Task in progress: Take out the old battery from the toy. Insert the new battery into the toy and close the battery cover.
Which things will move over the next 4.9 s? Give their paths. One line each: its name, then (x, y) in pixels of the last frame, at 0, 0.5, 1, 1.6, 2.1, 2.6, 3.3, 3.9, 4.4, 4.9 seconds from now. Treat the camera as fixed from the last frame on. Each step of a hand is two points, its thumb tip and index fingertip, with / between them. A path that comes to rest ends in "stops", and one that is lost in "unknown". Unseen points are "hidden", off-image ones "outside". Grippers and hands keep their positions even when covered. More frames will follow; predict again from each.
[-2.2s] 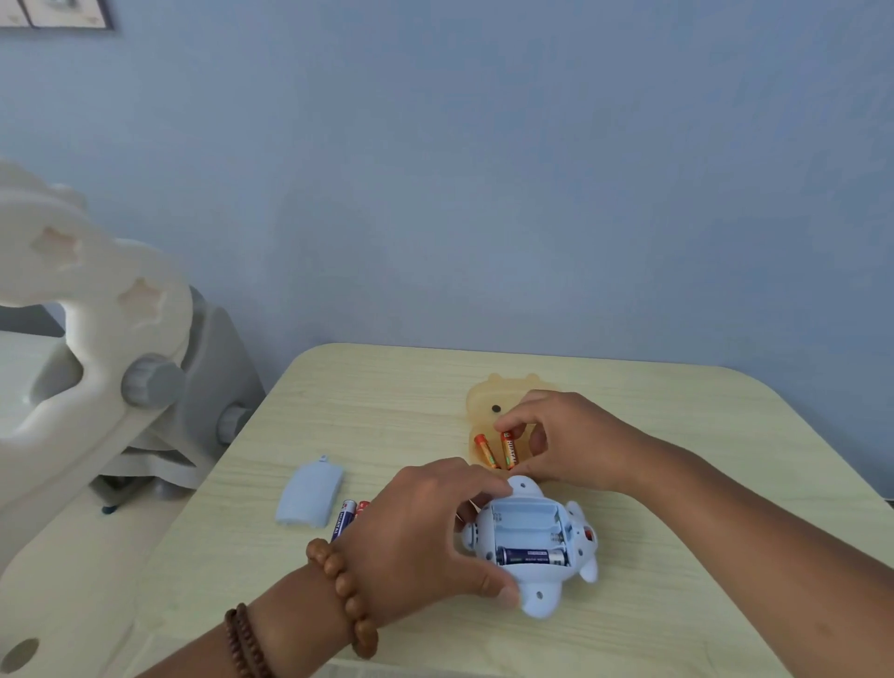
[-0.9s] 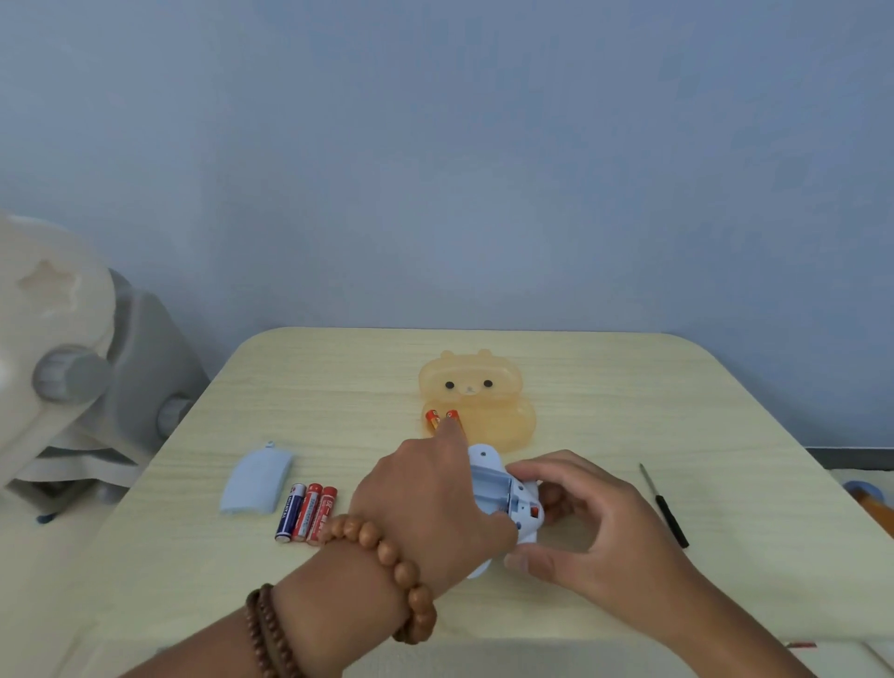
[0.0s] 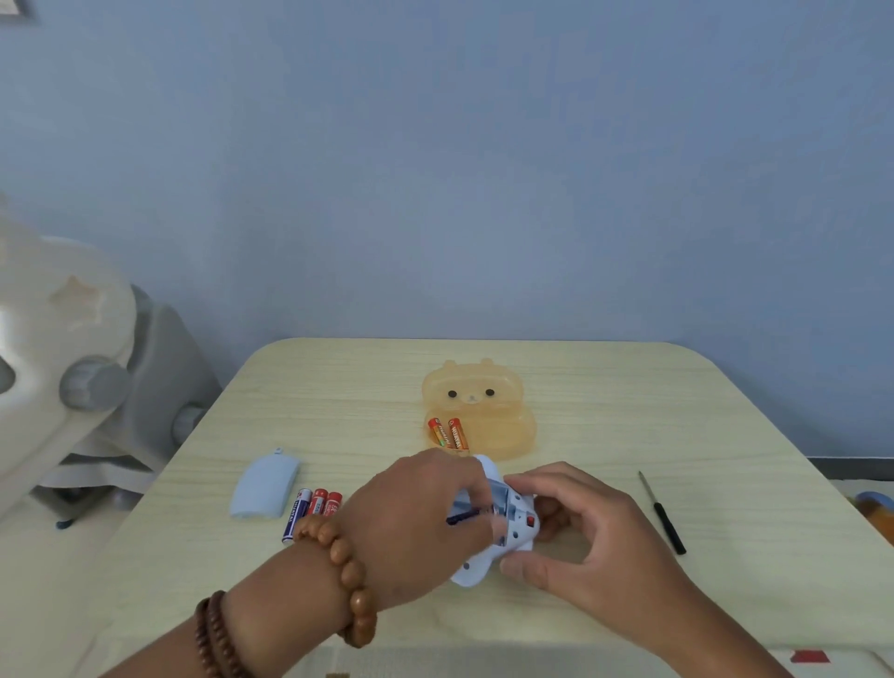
light blue animal-shaped toy: (496, 523) (473, 516) (473, 514) (473, 514) (473, 515) (472, 515) (474, 516) (474, 521) (477, 524) (478, 510)
dark blue battery: (465, 514) (425, 390) (472, 417) (472, 436) stops
dark blue battery: (298, 514) (298, 514) (298, 514) (298, 514) (298, 514) (305, 489) (477, 441) (462, 476) (467, 481) (472, 486)
left hand: (507, 511)/(489, 508) (457, 394)/(450, 388) (478, 439)/(490, 396) (465, 443)/(476, 397) (309, 572)/(358, 462) (311, 521)/(343, 458) (473, 455)/(500, 426) (486, 485)/(508, 470) (492, 490)/(513, 479) (494, 582)/(494, 459)

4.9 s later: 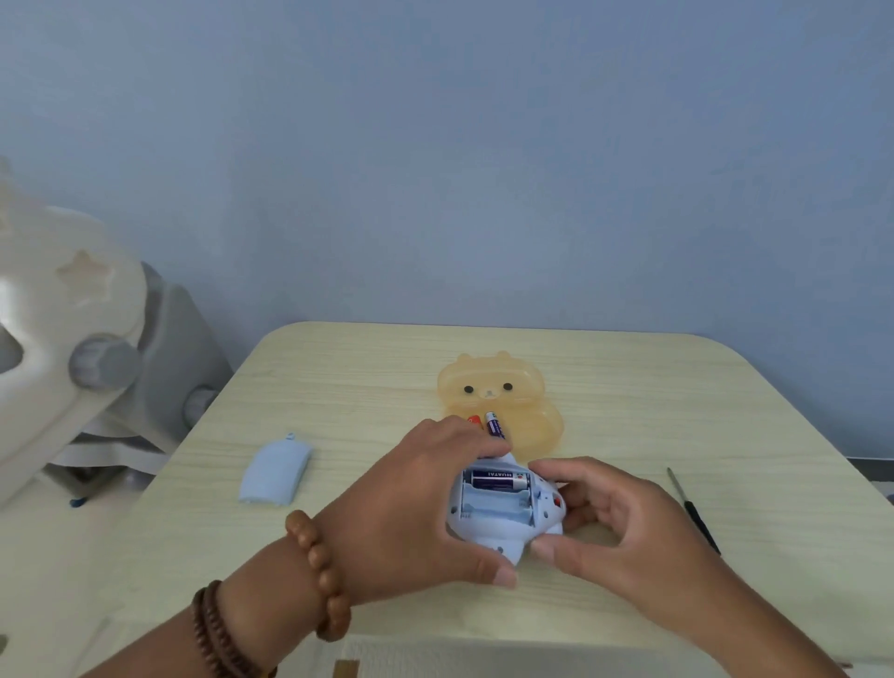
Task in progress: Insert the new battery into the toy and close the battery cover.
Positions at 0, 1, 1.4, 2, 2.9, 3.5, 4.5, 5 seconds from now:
red battery: (329, 504) (329, 504) (387, 470) (461, 461) (495, 494) (504, 500) (493, 503) (485, 496)
red battery: (347, 510) (347, 510) (347, 510) (347, 510) (347, 510) hidden hidden (413, 504)
left hand: (520, 581)/(520, 451) (411, 548)/(420, 439) (401, 511)/(402, 455) (500, 479)/(477, 462) (476, 490)/(482, 483) (489, 492)/(486, 489) (479, 491)/(470, 471) (439, 533)/(428, 498)
right hand: (536, 555)/(526, 471) (520, 483)/(524, 480) (521, 483)/(525, 480) (516, 484)/(516, 483) (525, 466)/(512, 475) (529, 466)/(517, 474) (513, 492)/(507, 474) (511, 488)/(512, 474)

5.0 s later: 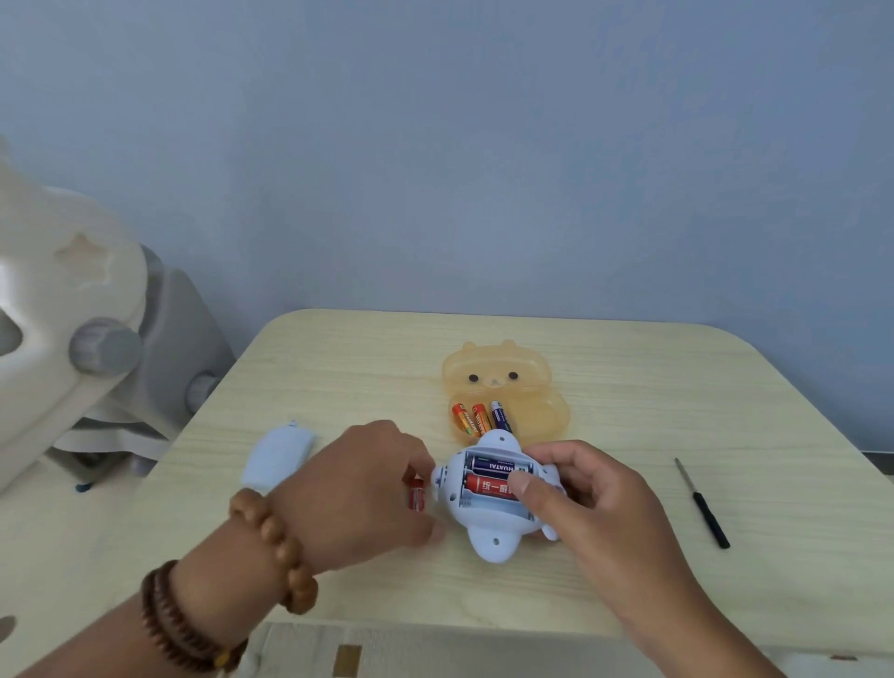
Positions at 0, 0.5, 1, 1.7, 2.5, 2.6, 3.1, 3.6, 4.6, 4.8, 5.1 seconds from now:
red battery: (416, 492) (471, 428) (508, 485) (509, 483) (510, 493) (512, 492) (511, 477) (506, 480) (498, 496) (509, 497) (522, 501)
left hand: (443, 521)/(431, 486) (463, 448)/(481, 420) (507, 482)/(550, 470) (509, 491)/(521, 475) (514, 477)/(522, 484) (511, 475)/(528, 479) (496, 474)/(511, 460) (496, 489)/(514, 460) (512, 511)/(527, 474) (510, 507)/(527, 472) (503, 501)/(516, 473)
right hand: (517, 477)/(517, 463) (520, 477)/(518, 464) (530, 468)/(517, 453) (538, 459)/(511, 439) (526, 459)/(512, 441) (531, 459)/(512, 440) (542, 462)/(516, 447) (539, 462)/(513, 446) (542, 447)/(516, 445) stops

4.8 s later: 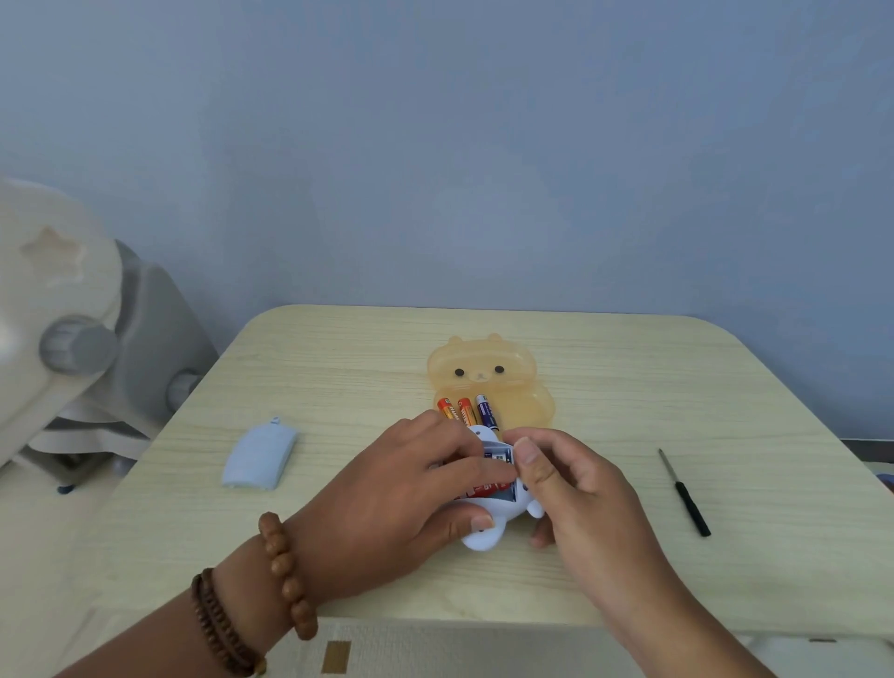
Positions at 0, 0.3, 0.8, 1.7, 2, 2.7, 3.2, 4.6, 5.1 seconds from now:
light blue battery cover: (260, 456) (260, 456) (260, 456) (260, 456) (260, 456) (273, 448) (405, 388) (468, 466) (472, 469)
dark blue battery: (497, 456) (497, 458) (495, 454) (475, 455) (475, 457) (479, 455) (477, 454) hidden hidden
red battery: (487, 489) (500, 493) (491, 493) (472, 494) (479, 493) (469, 490) (467, 489) hidden hidden
left hand: (490, 500)/(509, 465) (484, 494)/(497, 466) (490, 500)/(496, 474) (500, 520)/(490, 424) (471, 497)/(472, 408) (305, 446)/(272, 404) (416, 409)/(416, 344) (488, 505)/(493, 432) (490, 505)/(494, 445)
right hand: (523, 441)/(500, 439) (524, 441)/(501, 439) (500, 467)/(494, 419) (504, 488)/(473, 457) (498, 488)/(474, 443) (489, 484)/(483, 441) (484, 486)/(481, 440) (487, 520)/(484, 439) (486, 519)/(481, 440)

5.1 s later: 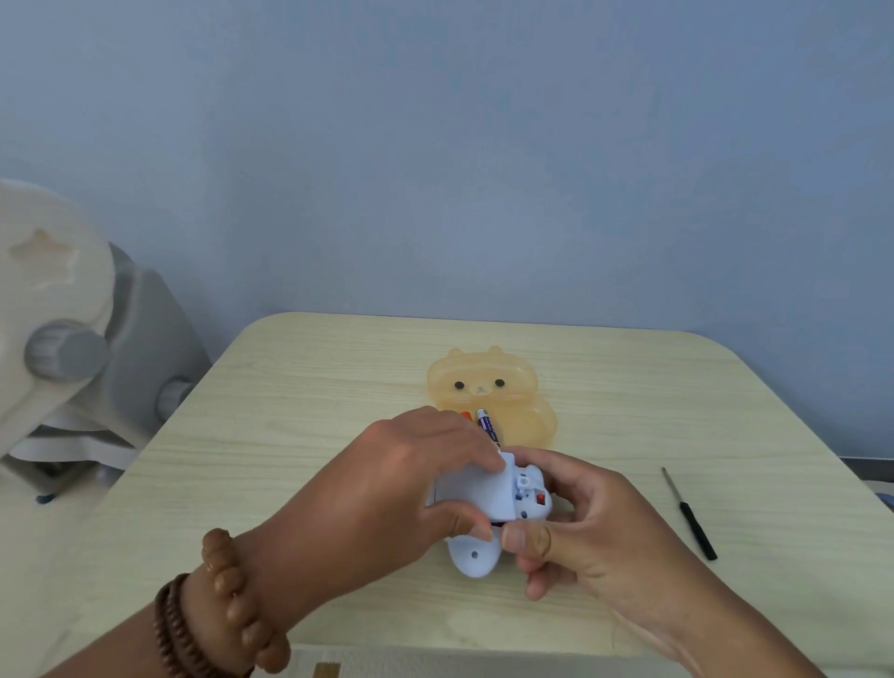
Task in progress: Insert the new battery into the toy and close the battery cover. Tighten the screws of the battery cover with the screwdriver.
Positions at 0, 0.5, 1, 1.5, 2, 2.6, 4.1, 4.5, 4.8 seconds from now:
light blue animal-shaped toy: (487, 510) (485, 513) (480, 510) (482, 513) (482, 511) (480, 508) (500, 529) (498, 520) (502, 522)
light blue battery cover: (476, 489) (472, 494) (467, 490) (470, 492) (469, 494) (464, 501) (488, 522) stops
small black screwdriver: (689, 514) (689, 514) (689, 514) (689, 514) (689, 514) (689, 514) (546, 482) (544, 488) (562, 474)
left hand: (494, 527)/(498, 464) (496, 529)/(498, 474) (487, 521)/(496, 460) (483, 523)/(500, 466) (487, 525)/(502, 469) (496, 542)/(495, 474) (518, 556)/(521, 490) stops
right hand: (490, 542)/(485, 458) (512, 467)/(481, 457) (519, 477)/(487, 456) (524, 469)/(485, 458) (514, 472)/(487, 456) (663, 480)/(674, 469) (543, 442)/(490, 413) (525, 435)/(532, 451) (576, 469)/(513, 446)

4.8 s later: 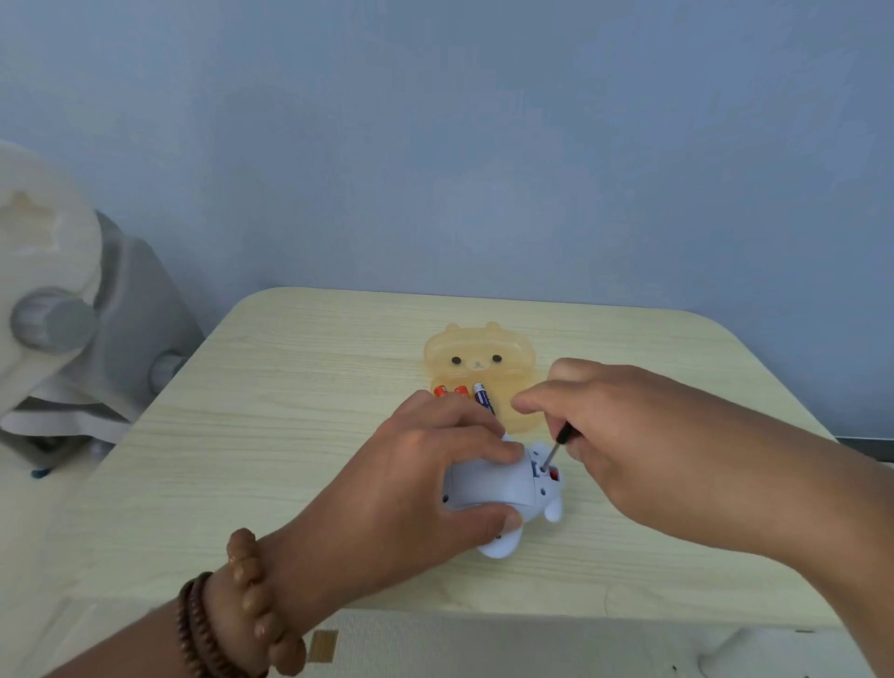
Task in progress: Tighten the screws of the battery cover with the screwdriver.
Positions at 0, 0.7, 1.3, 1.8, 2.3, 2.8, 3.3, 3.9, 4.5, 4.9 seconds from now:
light blue animal-shaped toy: (499, 491) (497, 484) (497, 487) (499, 488) (496, 486) (494, 484) (493, 482) (490, 479) (470, 477) (356, 374)
light blue battery cover: (489, 482) (487, 476) (489, 477) (490, 478) (488, 476) (484, 474) (482, 474) (479, 471) (460, 470) (346, 366)
small black screwdriver: (562, 439) (574, 428) (556, 449) (553, 454) (549, 453) (564, 443) (649, 475) (653, 481) hidden hidden
left hand: (516, 516)/(520, 454) (516, 511)/(515, 446) (517, 514)/(519, 450) (516, 513)/(520, 450) (513, 511)/(517, 450) (515, 510)/(511, 446) (509, 508)/(508, 446) (510, 510)/(509, 446) (483, 521)/(490, 438) (359, 400)/(356, 339)
right hand: (574, 439)/(511, 417) (526, 427)/(487, 371) (530, 414)/(523, 409) (526, 419)/(526, 412) (529, 424)/(530, 427) (572, 453)/(548, 456) (626, 473)/(634, 479) (630, 465)/(634, 468) (492, 529)/(490, 448) (373, 399)/(381, 350)

